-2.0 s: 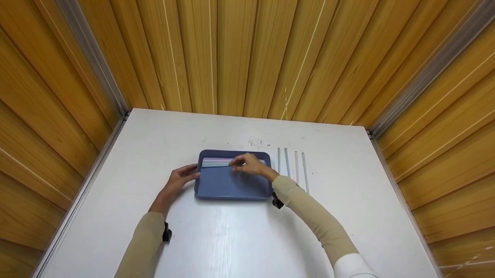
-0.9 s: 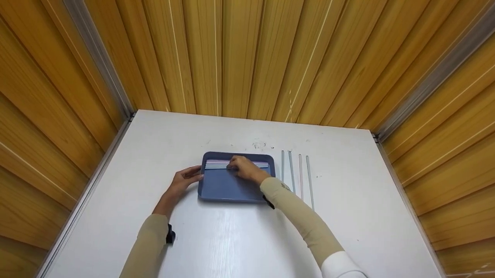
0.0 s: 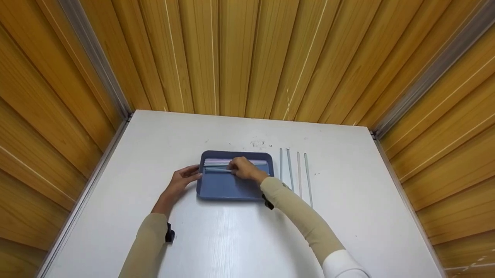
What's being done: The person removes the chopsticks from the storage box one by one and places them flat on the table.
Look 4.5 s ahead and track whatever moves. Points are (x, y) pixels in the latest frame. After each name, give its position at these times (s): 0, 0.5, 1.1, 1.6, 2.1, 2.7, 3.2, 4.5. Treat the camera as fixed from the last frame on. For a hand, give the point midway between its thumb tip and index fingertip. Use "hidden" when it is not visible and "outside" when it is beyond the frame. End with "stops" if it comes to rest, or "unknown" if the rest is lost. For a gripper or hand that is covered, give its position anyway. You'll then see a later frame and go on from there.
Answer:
light blue chopstick: (236, 171) (241, 166) (257, 164) (274, 161) (298, 168) (314, 179) (317, 182) (317, 183)
right hand: (234, 173) (239, 160) (258, 157) (277, 155) (301, 160) (317, 171) (320, 175) (320, 178)

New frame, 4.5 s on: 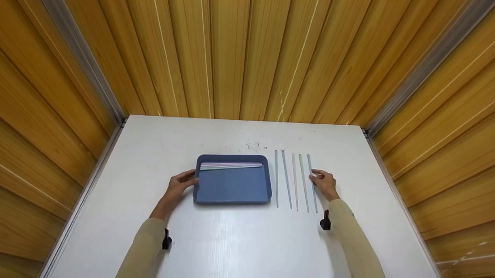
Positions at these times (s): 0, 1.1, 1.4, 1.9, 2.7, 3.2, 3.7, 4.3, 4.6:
pale green chopstick: (230, 168) (230, 168) (230, 168) (230, 168) (231, 169) (233, 171) (232, 165) (245, 163) (254, 160)
right hand: (315, 178) (301, 152) (270, 151) (235, 162) (224, 171) (225, 174) (226, 165) (240, 153) (252, 150)

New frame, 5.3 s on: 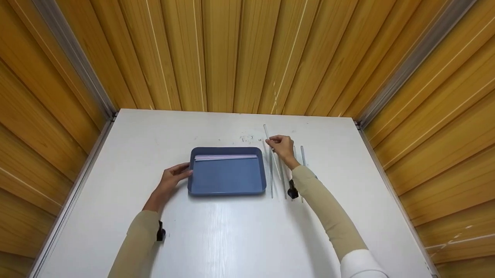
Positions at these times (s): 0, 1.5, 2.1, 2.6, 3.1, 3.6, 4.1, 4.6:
pale green chopstick: (272, 155) (319, 173) (316, 176) stops
right hand: (272, 142) (320, 163) (318, 165) (318, 165) (313, 154) (281, 144) (249, 151) (229, 162)

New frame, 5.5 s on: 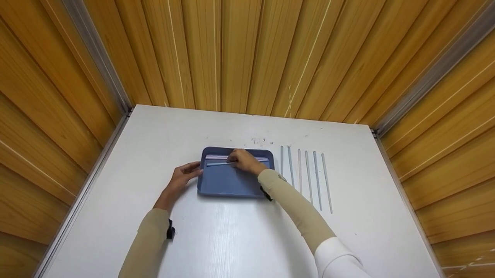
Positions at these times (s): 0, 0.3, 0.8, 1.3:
light blue chopstick: (237, 162) (238, 164) (239, 156) (251, 152)
right hand: (234, 166) (234, 166) (236, 157) (250, 145)

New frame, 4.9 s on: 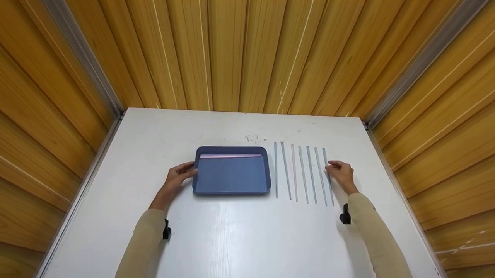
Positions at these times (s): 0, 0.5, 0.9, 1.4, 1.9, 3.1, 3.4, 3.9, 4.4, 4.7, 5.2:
pink chopstick: (230, 156) (230, 156) (230, 156) (230, 156) (230, 156) (234, 164) (233, 160) (241, 153) (258, 149) (272, 150) (292, 157)
right hand: (331, 167) (290, 148) (256, 148) (239, 155) (231, 161) (230, 165) (231, 161) (241, 148) (259, 142) (274, 142) (296, 148)

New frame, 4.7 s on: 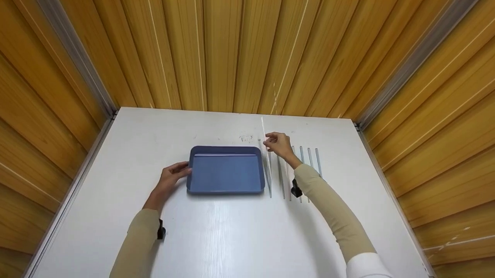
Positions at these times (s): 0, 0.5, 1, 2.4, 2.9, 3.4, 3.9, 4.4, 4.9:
pink chopstick: (266, 149) (286, 156) (304, 168) (329, 177) stops
right hand: (268, 142) (290, 148) (309, 160) (332, 171) (334, 172) (315, 157) (278, 143) (250, 145) (232, 155)

